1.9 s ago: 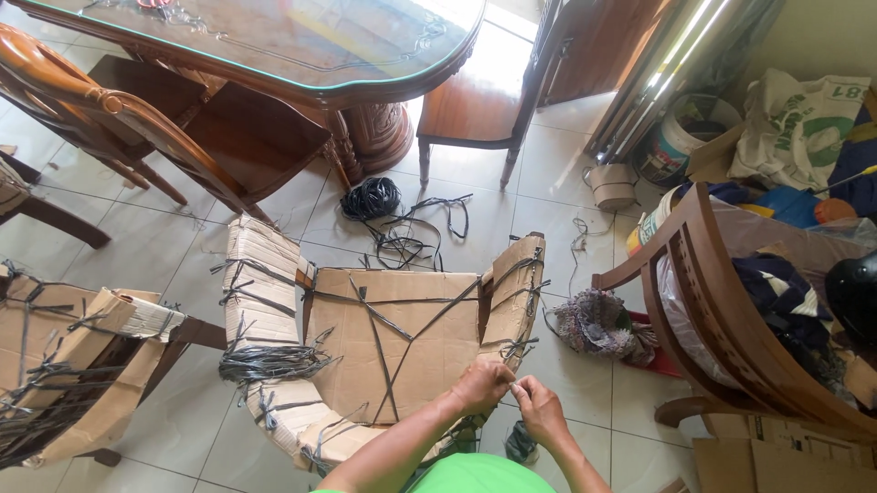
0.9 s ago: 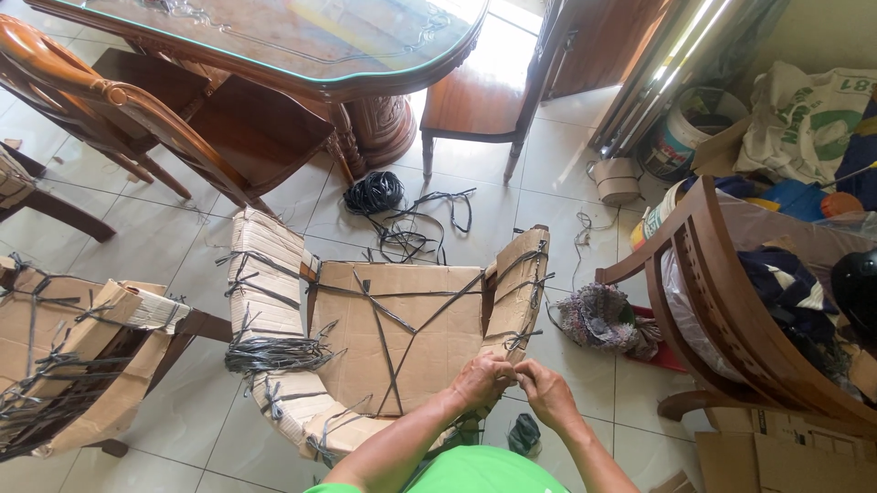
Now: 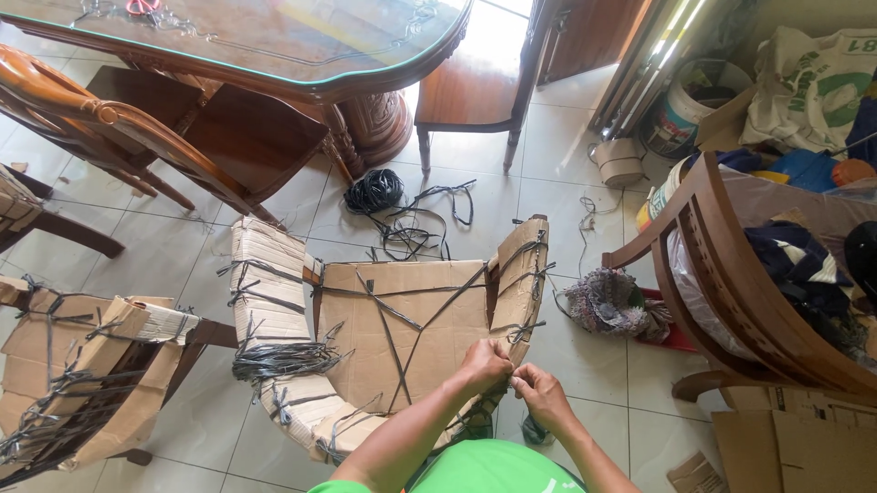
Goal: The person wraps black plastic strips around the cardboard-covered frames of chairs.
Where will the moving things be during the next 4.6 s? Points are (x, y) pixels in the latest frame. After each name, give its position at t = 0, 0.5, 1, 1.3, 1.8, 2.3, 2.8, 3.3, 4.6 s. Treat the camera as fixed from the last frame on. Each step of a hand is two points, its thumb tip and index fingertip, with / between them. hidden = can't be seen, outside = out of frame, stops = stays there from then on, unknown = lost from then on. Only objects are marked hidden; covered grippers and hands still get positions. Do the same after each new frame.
black plastic strip: (510, 375) (512, 374) (519, 371) (512, 371) (510, 369) (518, 369) (518, 362) (516, 343) (513, 345)
left hand: (508, 368)/(504, 367) (507, 363)/(509, 364) (511, 375)/(506, 369) (503, 369)/(499, 364) (505, 361)/(507, 361) (507, 375)/(498, 364) (515, 345)/(511, 344) (515, 345)/(513, 345) (514, 342)/(518, 336)
right hand: (514, 382)/(514, 386) (514, 380)/(514, 383) (515, 378)/(509, 377) (509, 376)/(511, 380) (514, 379)/(514, 382) (512, 379)/(511, 380) (526, 362)/(522, 358) (518, 349)/(511, 342) (520, 351)/(517, 347)

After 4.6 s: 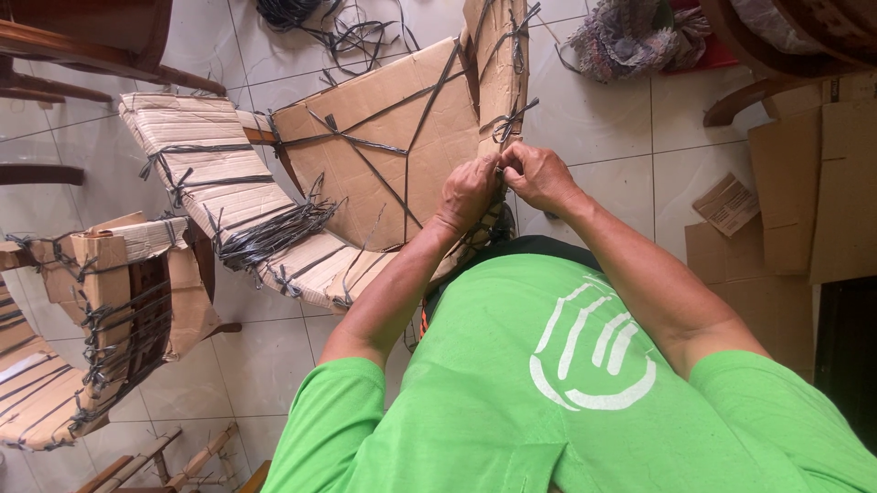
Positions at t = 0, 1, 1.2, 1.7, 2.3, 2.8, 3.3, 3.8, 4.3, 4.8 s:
left hand: (498, 165)/(501, 156) (492, 173)/(497, 165) (486, 170)/(494, 161) (485, 161)/(484, 161) (484, 158)/(488, 158) (470, 154)/(479, 156) (503, 178)/(512, 163) (506, 171)/(510, 162) (488, 154)/(488, 149) (477, 153)/(476, 151)
right hand: (508, 173)/(503, 168) (506, 177)/(500, 174) (508, 171)/(500, 167) (502, 175)/(501, 170) (509, 168)/(513, 171) (524, 163)/(524, 163) (508, 163)/(514, 163) (512, 155)/(515, 156) (525, 149)/(531, 148) (524, 165)/(527, 171)

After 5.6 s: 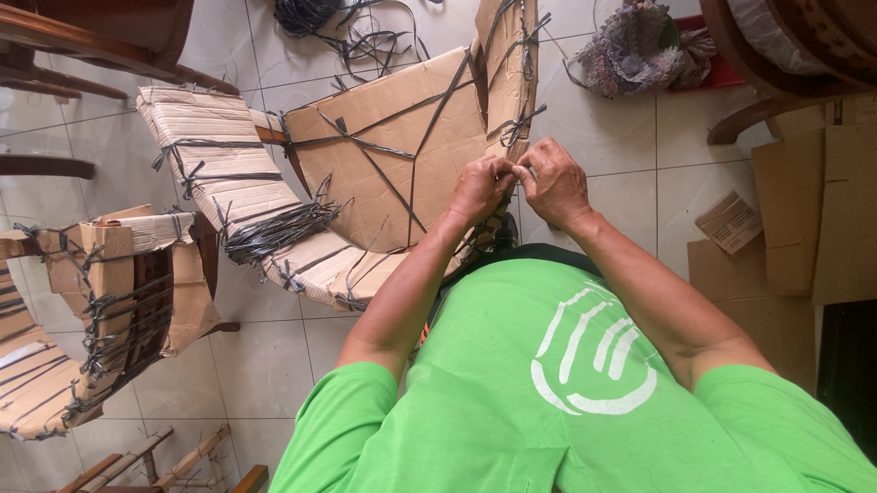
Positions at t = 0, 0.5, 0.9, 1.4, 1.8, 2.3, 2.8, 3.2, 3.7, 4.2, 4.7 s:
left hand: (511, 180)/(515, 173) (504, 164)/(505, 167) (499, 161)/(502, 165) (499, 162)/(499, 164) (501, 163)/(502, 162) (501, 159)/(502, 159) (500, 159)/(502, 160) (503, 162)/(506, 163) (498, 163)/(496, 156) (497, 174)/(489, 153) (498, 176)/(485, 152)
right hand: (514, 169)/(524, 170) (520, 170)/(518, 169) (514, 182)/(497, 171) (536, 180)/(515, 169) (531, 181)/(510, 168) (518, 178)/(511, 169) (524, 184)/(507, 171) (514, 178)/(503, 172) (520, 179)/(507, 165) (518, 183)/(509, 169) (509, 157)/(507, 159)

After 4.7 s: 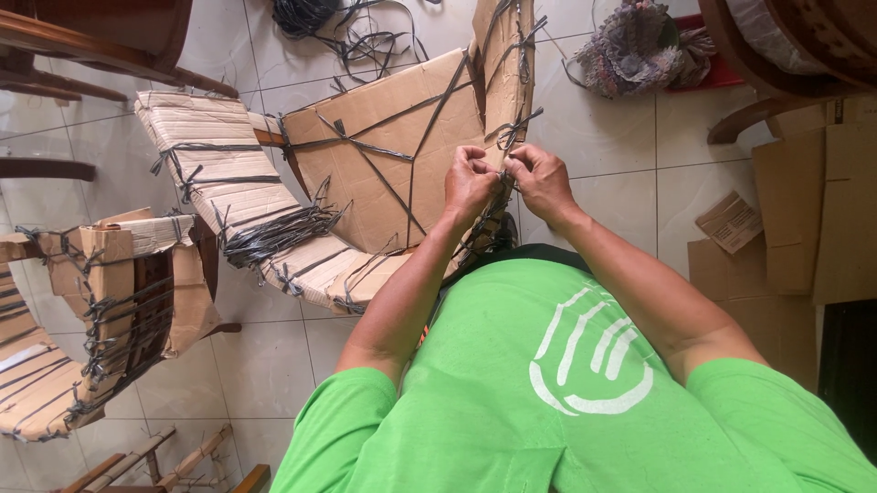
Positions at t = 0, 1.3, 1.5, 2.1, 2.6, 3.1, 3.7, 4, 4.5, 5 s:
left hand: (495, 179)/(483, 155) (497, 172)/(479, 156) (493, 173)/(477, 154) (481, 173)/(471, 159) (484, 180)/(462, 164) (447, 241)/(442, 233) (381, 363)/(383, 370) (317, 404)/(327, 410) (323, 403)/(327, 400) (262, 351)/(271, 347)
right hand: (507, 161)/(504, 162) (528, 158)/(527, 164) (528, 159)/(527, 165) (530, 161)/(527, 167) (550, 149)/(546, 152) (579, 256)/(584, 252) (523, 255)/(510, 254) (489, 240)/(494, 237) (472, 253)/(482, 247) (495, 270)/(482, 274)

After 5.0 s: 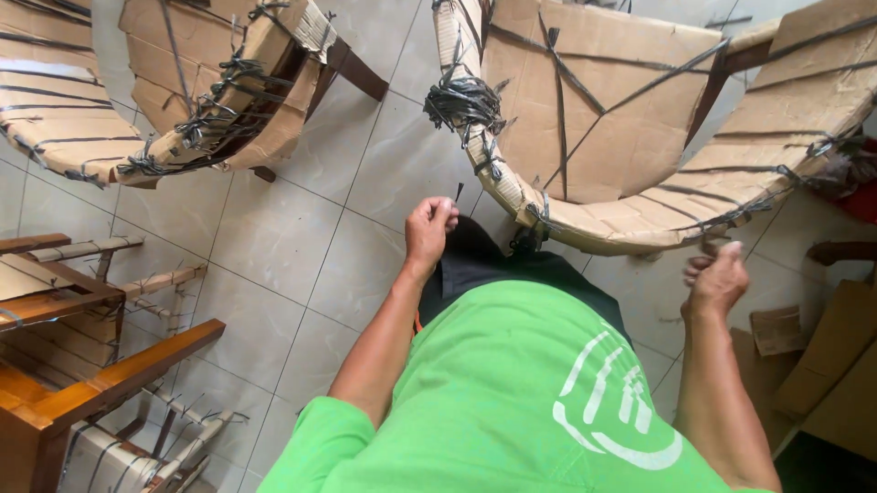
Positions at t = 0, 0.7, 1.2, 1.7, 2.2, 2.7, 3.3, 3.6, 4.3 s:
black plastic strip: hidden hidden (479, 94) (451, 45) (425, 9) (419, 18) (465, 80) (462, 99) (483, 119)
left hand: (446, 205)/(452, 206) (378, 116)/(381, 116) (367, 130)/(369, 130) (377, 99)/(377, 92) outside/(406, 39) outside (391, 37)/(385, 6) (458, 105)/(463, 100) (460, 108)/(451, 138)
right hand: (741, 246)/(707, 246) (492, 103)/(489, 92) (485, 104)/(484, 98) (461, 52)/(458, 45) (449, 34)/(451, 22) (526, 76)/(517, 91) (521, 92)/(508, 113) (458, 86)/(455, 134) (511, 112)/(502, 131)

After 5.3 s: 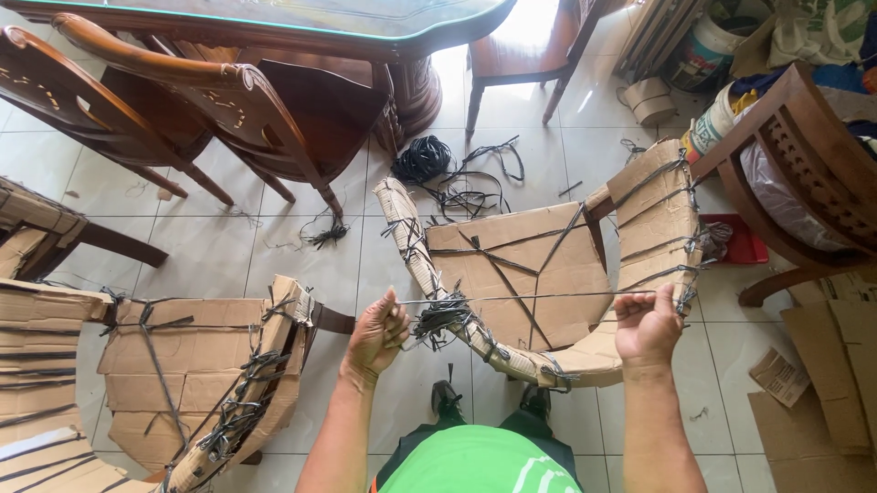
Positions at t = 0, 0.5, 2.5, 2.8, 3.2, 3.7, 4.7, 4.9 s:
black plastic strip: (507, 297) (531, 292) (627, 342) (526, 342) (500, 337) (494, 339) (547, 323) (574, 354)
left hand: (389, 287)/(391, 312) (384, 290)/(393, 300) (422, 271)/(421, 266) (531, 351)/(538, 318) (498, 343)/(501, 340) (487, 325)/(495, 334) (398, 268)/(408, 265) (427, 261)/(434, 261)
right hand: (679, 284)/(653, 302) (718, 295)/(697, 300) (812, 349)/(792, 351) (528, 336)/(523, 354) (506, 340)/(489, 347) (502, 345)/(490, 341) (687, 371)/(681, 376) (724, 436)/(720, 460)

